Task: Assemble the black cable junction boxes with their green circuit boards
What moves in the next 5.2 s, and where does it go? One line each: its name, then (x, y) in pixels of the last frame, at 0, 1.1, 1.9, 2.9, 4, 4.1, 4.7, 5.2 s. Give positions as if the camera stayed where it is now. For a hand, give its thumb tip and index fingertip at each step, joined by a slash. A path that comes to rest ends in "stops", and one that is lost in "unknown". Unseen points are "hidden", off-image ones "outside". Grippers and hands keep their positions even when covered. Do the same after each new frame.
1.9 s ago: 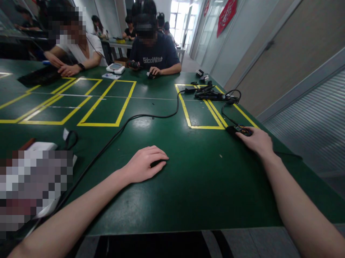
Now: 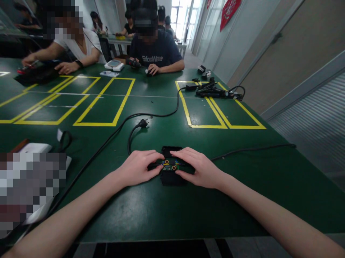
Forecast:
green circuit board with black power cable: (170, 166) (168, 157) (171, 166) (170, 163) (170, 164) (170, 164) (169, 157) (169, 159)
black junction box base: (174, 179) (174, 179) (174, 179) (172, 171) (172, 170) (171, 171) (169, 164) (170, 166)
left hand: (161, 165)/(164, 161) (159, 157)/(161, 149) (157, 164)/(154, 166) (158, 164)/(152, 167) (156, 164)/(155, 166) (156, 164)/(155, 166) (156, 157)/(152, 162) (156, 158)/(155, 159)
right hand: (177, 171)/(168, 154) (182, 157)/(183, 157) (184, 161)/(183, 162) (181, 160)/(184, 162) (182, 161)/(182, 164) (183, 161)/(182, 164) (180, 158)/(180, 158) (182, 158)/(179, 160)

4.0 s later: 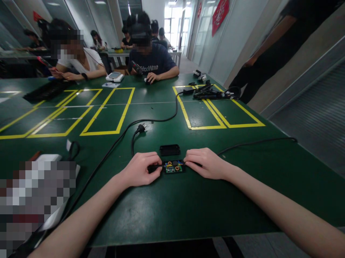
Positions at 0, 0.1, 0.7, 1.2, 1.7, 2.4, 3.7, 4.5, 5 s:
black junction box lid: (170, 150) (170, 150) (170, 150) (170, 150) (170, 150) (173, 155) (173, 156) (174, 159) (174, 163)
left hand: (159, 168)/(159, 170) (160, 168)/(159, 170) (159, 160)/(156, 166) (159, 162)/(159, 163) (160, 161)/(163, 155) (167, 174)/(166, 163) (167, 173)/(167, 163) (167, 173)/(163, 168) (165, 171)/(156, 172)
right hand: (185, 163)/(185, 167) (185, 163)/(185, 167) (183, 160)/(183, 160) (184, 160)/(181, 162) (183, 158)/(177, 154) (185, 158)/(180, 160) (183, 158)/(181, 154) (184, 160)/(181, 158) (183, 172)/(184, 167)

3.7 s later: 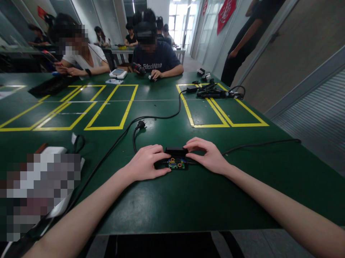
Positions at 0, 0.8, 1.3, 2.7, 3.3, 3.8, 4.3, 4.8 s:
black junction box lid: (176, 153) (177, 155) (176, 159) (176, 159) (176, 161) (177, 163) (178, 164) (179, 165)
left hand: (169, 169)/(169, 159) (169, 168)/(165, 164) (167, 167)/(159, 167) (173, 165)/(170, 160) (179, 172)/(175, 157) (171, 169)/(172, 162) stops
right hand: (186, 154)/(183, 151) (186, 156)/(183, 155) (185, 168)/(186, 163) (181, 164)/(176, 157) (184, 165)/(178, 161) (179, 173)/(177, 164) stops

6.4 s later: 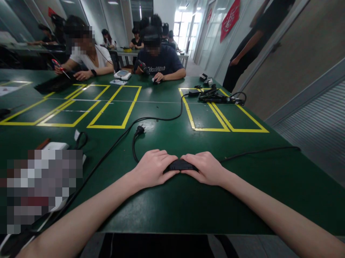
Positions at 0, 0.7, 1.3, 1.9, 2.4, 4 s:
black junction box base: (181, 169) (183, 170) (221, 126) (241, 131) (244, 130) hidden
black junction box lid: (181, 164) (183, 165) (222, 121) (241, 127) (245, 127) hidden
left hand: (179, 170)/(176, 162) (178, 169)/(178, 162) (178, 171)/(190, 163) (175, 169)/(183, 162) (176, 171)/(182, 163) (178, 175)/(183, 170)
right hand: (181, 171)/(180, 163) (182, 175)/(180, 163) (222, 129)/(232, 128) (237, 132)/(243, 130) (245, 127)/(246, 126) (240, 132)/(245, 129)

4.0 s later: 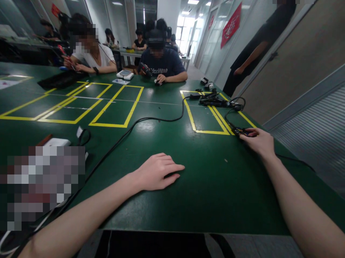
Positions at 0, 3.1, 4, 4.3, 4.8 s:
green circuit board with black power cable: hidden hidden (182, 163) (180, 158) (179, 157)
left hand: (179, 175)/(184, 170) (179, 175)/(182, 173) (177, 176)/(181, 150) (176, 167)/(175, 149) (169, 158)/(167, 158)

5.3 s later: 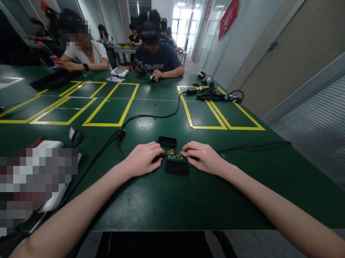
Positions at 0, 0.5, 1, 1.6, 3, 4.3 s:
black junction box base: (177, 168) (177, 168) (175, 168) (173, 166) (172, 165) (173, 160)
left hand: (160, 158)/(162, 157) (158, 154)/(163, 152) (161, 156)/(160, 155) (158, 153)/(156, 155) (157, 162)/(157, 164) (165, 164)/(167, 146)
right hand: (185, 156)/(183, 161) (186, 155)/(180, 152) (180, 177)/(178, 168) (187, 152)/(185, 153) (187, 160)/(183, 160) (182, 153)/(174, 146)

